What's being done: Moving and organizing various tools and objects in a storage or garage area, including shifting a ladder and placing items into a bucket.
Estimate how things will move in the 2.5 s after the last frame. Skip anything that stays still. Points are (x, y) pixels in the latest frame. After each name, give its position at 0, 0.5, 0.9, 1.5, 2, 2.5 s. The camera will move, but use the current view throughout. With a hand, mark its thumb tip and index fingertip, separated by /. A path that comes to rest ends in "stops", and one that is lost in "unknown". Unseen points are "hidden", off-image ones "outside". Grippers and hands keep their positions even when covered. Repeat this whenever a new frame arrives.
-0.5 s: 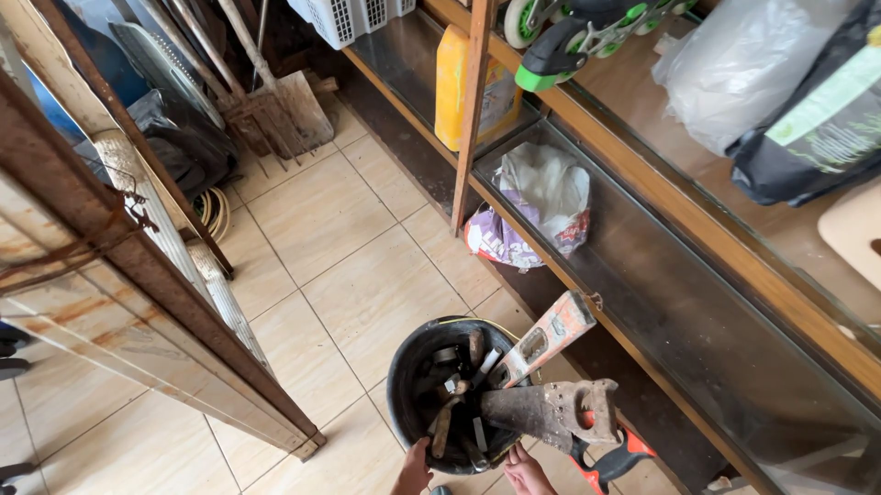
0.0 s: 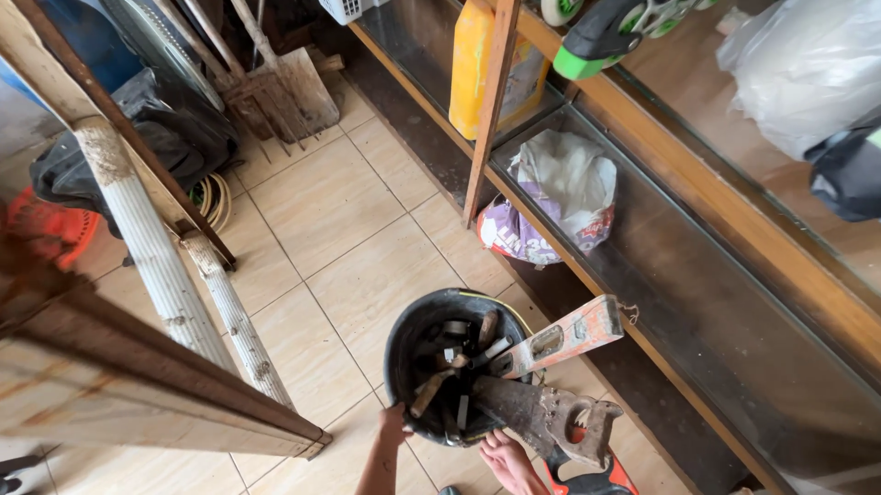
black bucket filled with tools: (458, 367) (463, 350) (462, 338) (433, 274) (405, 230) (405, 230)
left hand: (407, 391)/(409, 394) (404, 377)/(403, 381) (415, 383)/(414, 385) (382, 315)/(375, 318) (370, 286)/(365, 284) (371, 325)/(370, 314)
right hand: (484, 447)/(486, 425) (516, 426)/(505, 414) (518, 423)/(507, 411) (592, 374)/(580, 367) (457, 288)/(456, 288) (440, 323)/(441, 321)

